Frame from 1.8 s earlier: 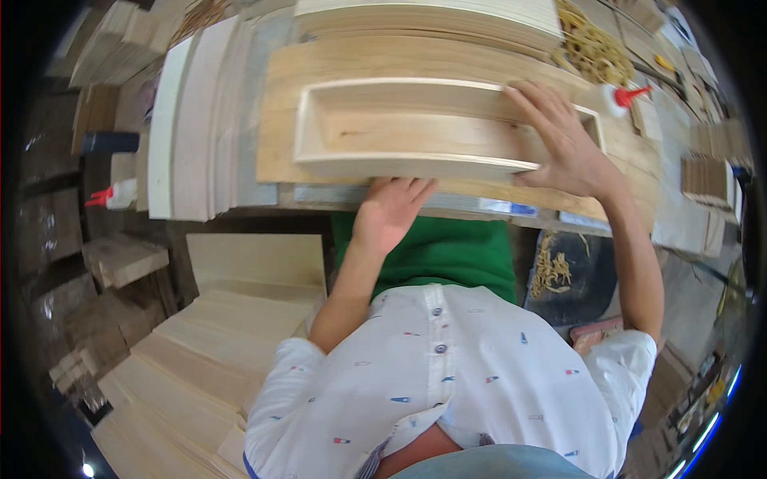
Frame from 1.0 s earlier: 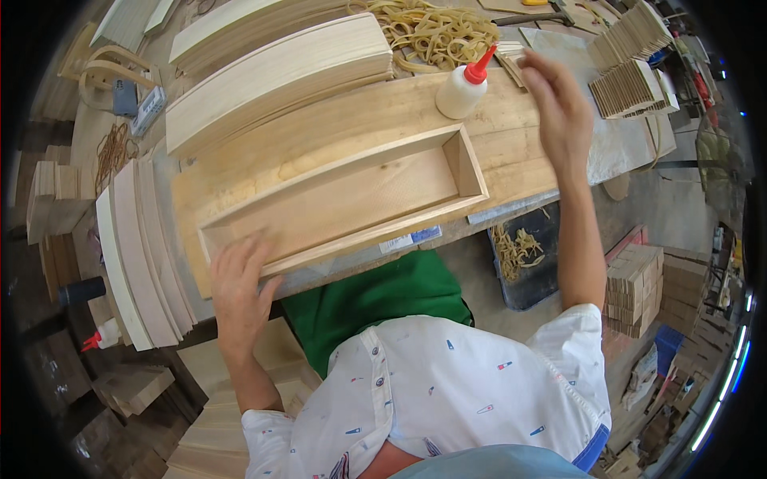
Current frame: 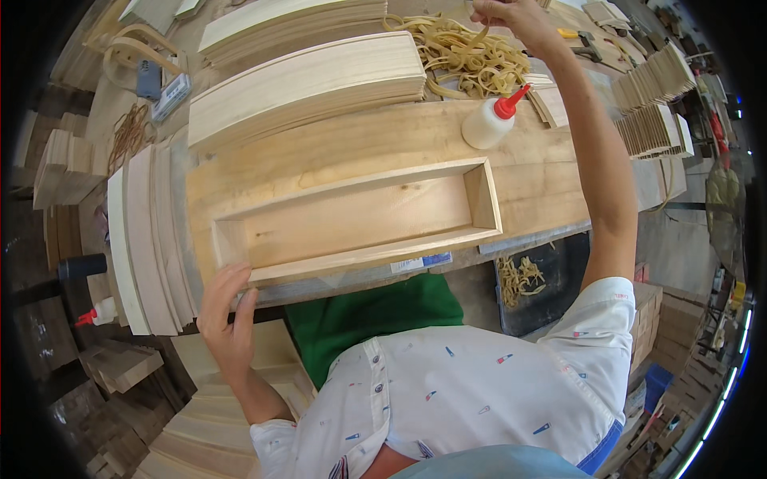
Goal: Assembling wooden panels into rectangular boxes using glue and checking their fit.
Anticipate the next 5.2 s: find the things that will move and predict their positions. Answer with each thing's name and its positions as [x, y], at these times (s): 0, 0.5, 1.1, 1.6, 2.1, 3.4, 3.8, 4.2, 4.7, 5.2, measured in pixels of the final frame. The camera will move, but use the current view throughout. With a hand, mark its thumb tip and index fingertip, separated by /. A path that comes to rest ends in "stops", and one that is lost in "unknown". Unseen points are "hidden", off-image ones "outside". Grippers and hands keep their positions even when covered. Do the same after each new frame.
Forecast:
long open wooden box: [360, 220] [360, 220] [360, 220] [347, 211] [347, 211] [366, 219] [373, 210] [357, 211] [353, 209] [363, 214]
yellow rubber band: [479, 38] [394, 250] [350, 225] [350, 252] [348, 250] [376, 259] [384, 248] [364, 253] [358, 250] [367, 252]
left hand: [249, 292]/[243, 272] [353, 159]/[314, 91] [205, 259]/[196, 226] [213, 221]/[222, 201] [204, 215]/[220, 209] [257, 277]/[239, 199] [347, 258]/[313, 196] [494, 228]/[477, 221] [482, 236]/[471, 221] [238, 211]/[222, 180]
right hand: [479, 8]/[479, 5] [398, 153]/[387, 151] [502, 182]/[496, 148] [504, 144]/[489, 141] [501, 144]/[488, 140] [499, 229]/[475, 149] [494, 167]/[486, 131] [474, 164]/[467, 151] [485, 163]/[473, 155] [482, 151]/[473, 150]

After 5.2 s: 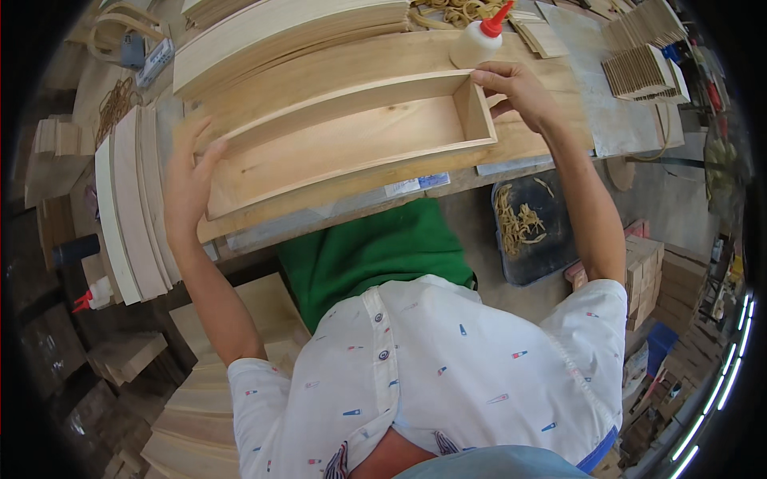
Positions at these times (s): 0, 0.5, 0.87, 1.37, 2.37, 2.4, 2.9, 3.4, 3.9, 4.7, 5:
long open wooden box: [354, 138] [308, 159] [310, 156] [316, 152] [300, 161] [298, 158] [340, 129] [157, 465] [203, 466] [230, 432] hidden
yellow rubber band: [360, 175] [330, 188] [332, 186] [334, 186] [326, 182] [325, 179] [368, 108] [114, 391] outside hidden hidden
left hand: [224, 145]/[209, 119] [250, 220]/[222, 133] [244, 212]/[227, 133] [251, 212]/[227, 135] [216, 178]/[202, 143] [217, 176]/[203, 142] [232, 231]/[224, 225] [275, 266]/[263, 257] [289, 289]/[279, 278] [309, 366]/[294, 356] [316, 339]/[308, 334]
right hand: [472, 71]/[464, 75] [469, 162]/[440, 69] [478, 153]/[439, 70] [472, 152]/[437, 69] [483, 149]/[458, 65] [481, 149]/[458, 66] [450, 54]/[443, 50] [99, 416]/[71, 359] outside [231, 381]/[224, 372] [288, 349]/[275, 339]

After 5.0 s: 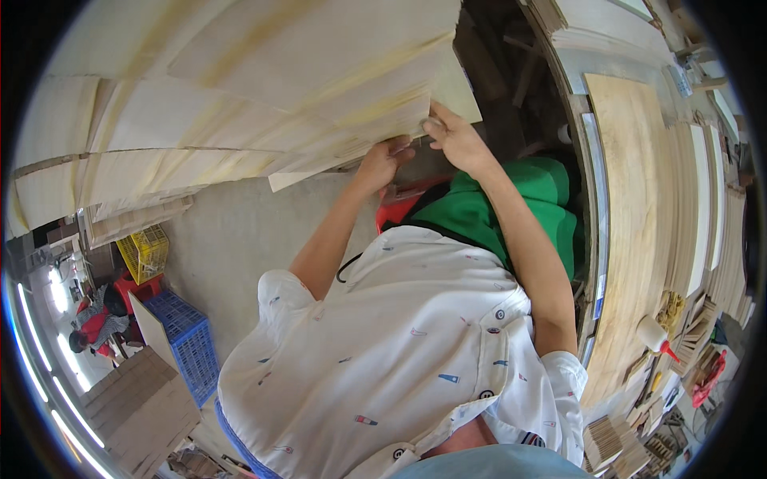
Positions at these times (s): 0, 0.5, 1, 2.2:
left hand: [411, 155]/[409, 142] [413, 139]/[413, 134] [410, 133]/[409, 124] [690, 129]/[687, 100]
right hand: [426, 125]/[426, 106] [421, 124]/[420, 102] [420, 120]/[418, 93] [695, 291]/[691, 294]

